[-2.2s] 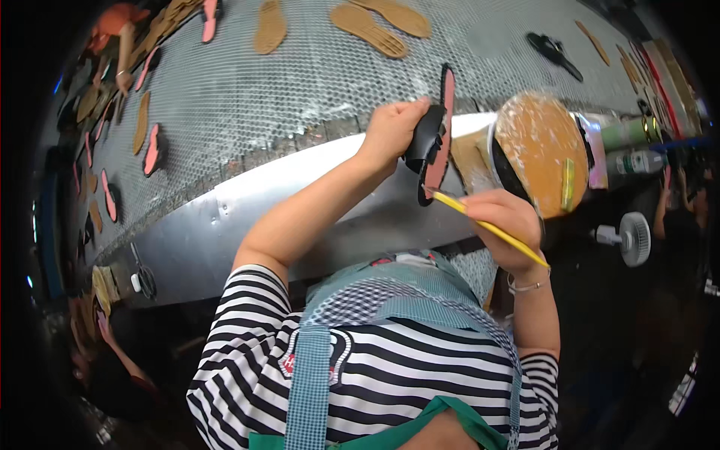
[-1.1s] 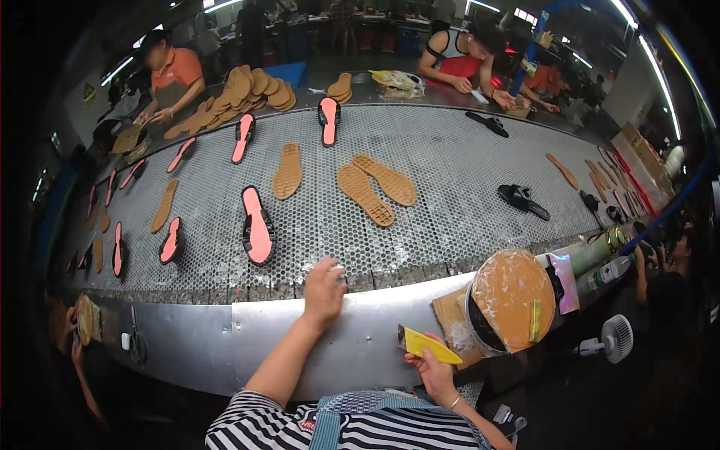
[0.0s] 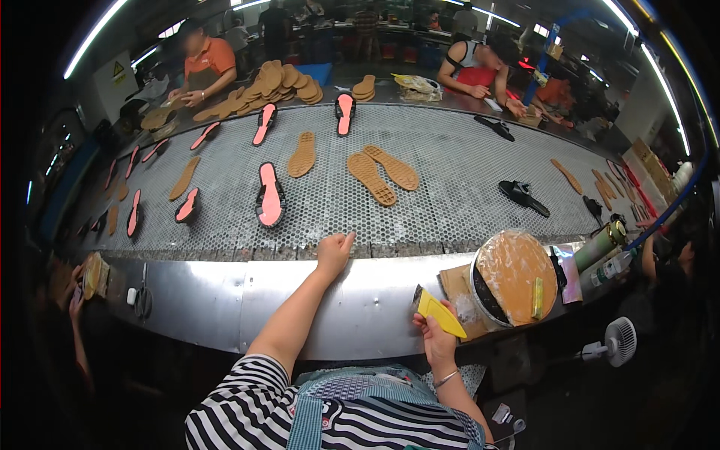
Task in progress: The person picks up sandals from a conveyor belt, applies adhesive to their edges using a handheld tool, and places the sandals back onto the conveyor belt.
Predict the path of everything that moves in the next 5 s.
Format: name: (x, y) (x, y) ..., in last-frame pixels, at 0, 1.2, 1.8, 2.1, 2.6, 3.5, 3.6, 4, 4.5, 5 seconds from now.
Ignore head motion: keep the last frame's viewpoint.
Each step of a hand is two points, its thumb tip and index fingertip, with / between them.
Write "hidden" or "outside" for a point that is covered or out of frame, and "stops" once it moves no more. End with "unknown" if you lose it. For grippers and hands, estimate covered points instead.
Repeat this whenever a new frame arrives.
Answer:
yellow adhesive brush: (439, 313) (445, 308) (452, 308) (449, 297) (455, 296) (462, 294) (464, 293) (468, 292) (471, 291) (475, 290)
left hand: (352, 234)/(342, 249) (361, 236)/(354, 245) (363, 233)/(362, 249) (358, 237)/(366, 239) (374, 236)/(367, 247) (370, 228)/(376, 238) (367, 232)/(375, 238) (381, 234)/(381, 242) (389, 227)/(381, 248) (387, 224)/(387, 241)
right hand: (429, 318)/(438, 302) (441, 313)/(447, 296) (449, 314)/(452, 298) (449, 301)/(449, 286) (458, 299)/(456, 287) (466, 296)/(462, 284) (467, 295)/(463, 284) (470, 294)/(467, 283) (474, 293)/(470, 281) (478, 292)/(473, 280)

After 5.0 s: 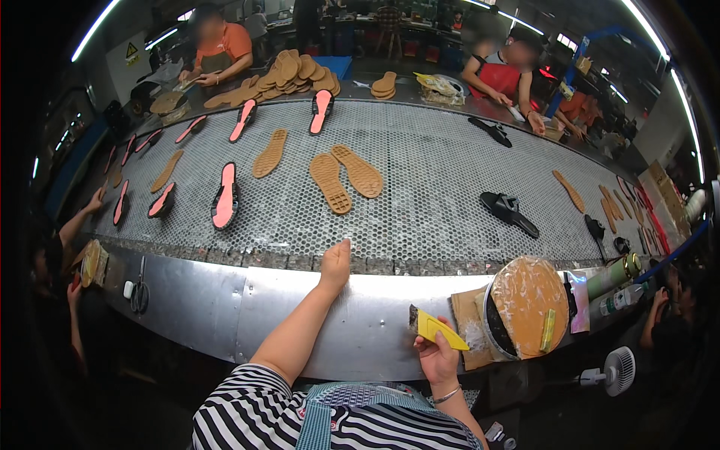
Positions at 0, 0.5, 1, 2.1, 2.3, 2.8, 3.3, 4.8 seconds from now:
yellow adhesive brush: (438, 328) (442, 328) (446, 329) (459, 329) (461, 329) (464, 330) (474, 328) (486, 325)
left hand: (347, 241)/(348, 259) (348, 258)/(356, 260) (363, 246)/(347, 261) (368, 254)/(371, 261) (378, 252)/(372, 264) (382, 245)/(370, 267) (379, 245)/(386, 252) (403, 244)/(406, 259)
right hand: (440, 332)/(439, 317) (443, 333)/(444, 317) (448, 332)/(447, 317) (460, 332)/(458, 317) (461, 332)/(460, 316) (465, 331)/(463, 316) (475, 330)/(472, 315) (491, 328)/(489, 313)

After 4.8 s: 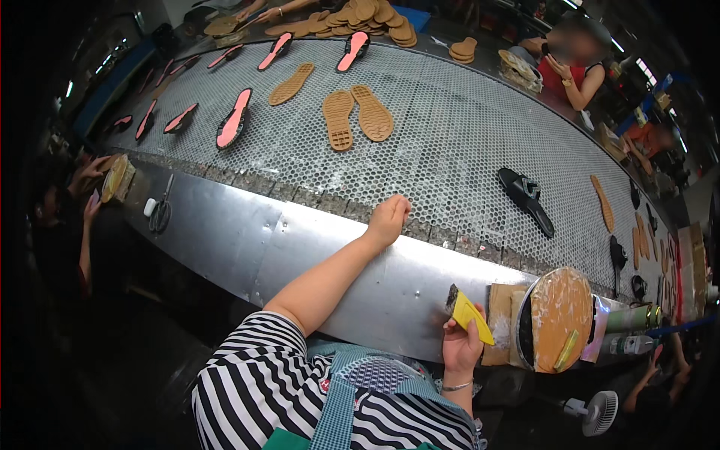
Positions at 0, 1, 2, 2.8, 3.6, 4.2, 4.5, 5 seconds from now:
yellow adhesive brush: (469, 315) (474, 319) (560, 368) (547, 360) (544, 338) (515, 352) (536, 344) (514, 368)
black sandal with pink underside: (525, 200) (525, 200) (512, 195) (463, 252) (489, 317) (498, 307) (507, 304) (515, 283)
left hand: (405, 200)/(404, 217) (413, 204)/(399, 222) (517, 202)/(497, 187) (463, 260)/(462, 238) (494, 280)/(508, 307) (502, 268)/(519, 297) (518, 268)/(526, 290) (524, 255)/(527, 272)
right hand: (474, 319)/(477, 302) (477, 324)/(480, 306) (558, 360)/(566, 351) (547, 353)/(549, 347) (540, 331)/(544, 322) (511, 344)/(519, 336) (528, 336)/(535, 328) (510, 361)/(514, 352)

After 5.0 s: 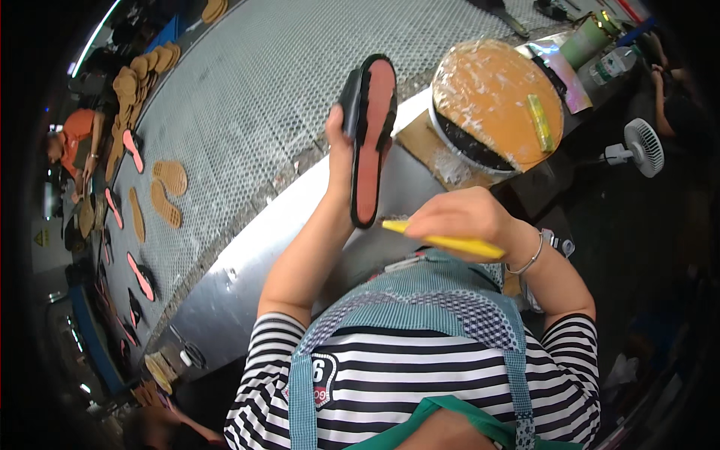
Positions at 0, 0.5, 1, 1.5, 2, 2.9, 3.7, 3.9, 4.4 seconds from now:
yellow adhesive brush: (442, 238) (503, 112) (497, 134) (492, 171) (545, 133) (496, 158) (503, 165) (503, 148) (523, 174)
black sandal with pink underside: (369, 135) (400, 162) (406, 161) (413, 160) (337, 100) (413, 136) (436, 124) (441, 124) (434, 111)
left hand: (332, 109)/(373, 108) (363, 167)/(385, 143) (374, 158)/(393, 141) (377, 154)/(397, 143) (315, 132)/(350, 126) (366, 120)/(398, 122) (398, 96)/(420, 108) (408, 89)/(427, 106) (406, 89)/(421, 108)
right hand: (431, 233)/(419, 223) (503, 106)/(493, 91) (489, 130)/(480, 115) (480, 161)/(485, 143) (530, 132)/(523, 120) (492, 151)/(482, 140) (485, 175)/(478, 162) (488, 152)/(483, 139) (511, 169)/(501, 155)

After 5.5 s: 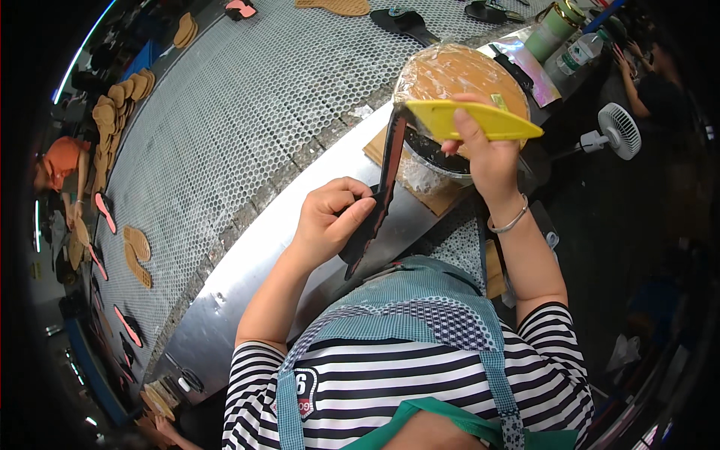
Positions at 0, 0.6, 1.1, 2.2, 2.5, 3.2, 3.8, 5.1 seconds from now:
yellow adhesive brush: (470, 120) (438, 178) (496, 112) (507, 123) (513, 135) (489, 138) (501, 169) (467, 124)
black sandal with pink underside: (377, 197) (378, 186) (385, 183) (175, 216) stops
black sandal with pink underside: (404, 26) (404, 26) (404, 26) (404, 26) (404, 26) (353, 79) (337, 135) (401, 162)
left hand: (365, 201)/(355, 222) (359, 178)/(370, 195) (370, 194)/(360, 213) (157, 207)/(160, 205) (313, 73)/(309, 65) (338, 104)/(314, 84) (313, 149)/(310, 142) (361, 134)/(403, 129)
right hand: (456, 116)/(448, 101) (431, 172)/(421, 158) (488, 107)/(481, 95) (515, 118)/(504, 108) (500, 134)/(504, 118) (482, 138)/(478, 125) (487, 161)/(488, 150) (452, 125)/(449, 110)

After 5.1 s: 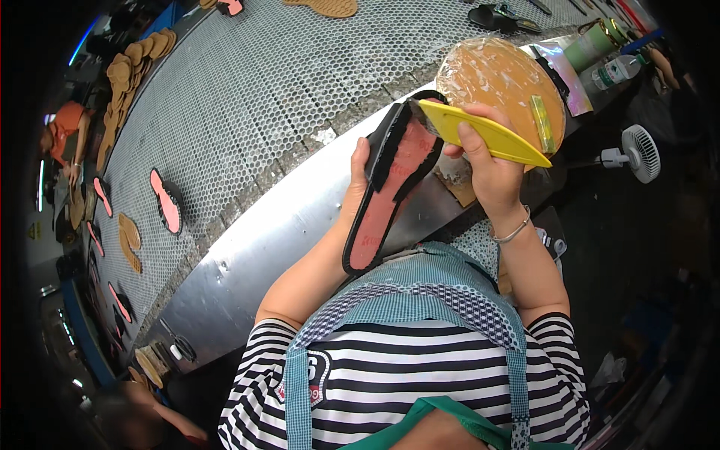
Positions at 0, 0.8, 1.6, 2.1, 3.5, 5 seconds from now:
yellow adhesive brush: (481, 133) (429, 192) (495, 97) (477, 146) (380, 123) (404, 129)
black sandal with pink underside: (391, 178) (377, 147) (380, 159) (380, 165) (219, 185) (253, 159)
left hand: (353, 132)/(406, 128) (350, 97)/(396, 104) (339, 145)/(368, 125) (352, 152)/(378, 139) (222, 166)/(229, 158) (247, 156)/(256, 147)
right hand: (463, 131)/(461, 112) (407, 199)/(397, 183) (487, 90)/(484, 74) (459, 144)/(453, 125) (382, 112)/(373, 111) (401, 124)/(391, 120)

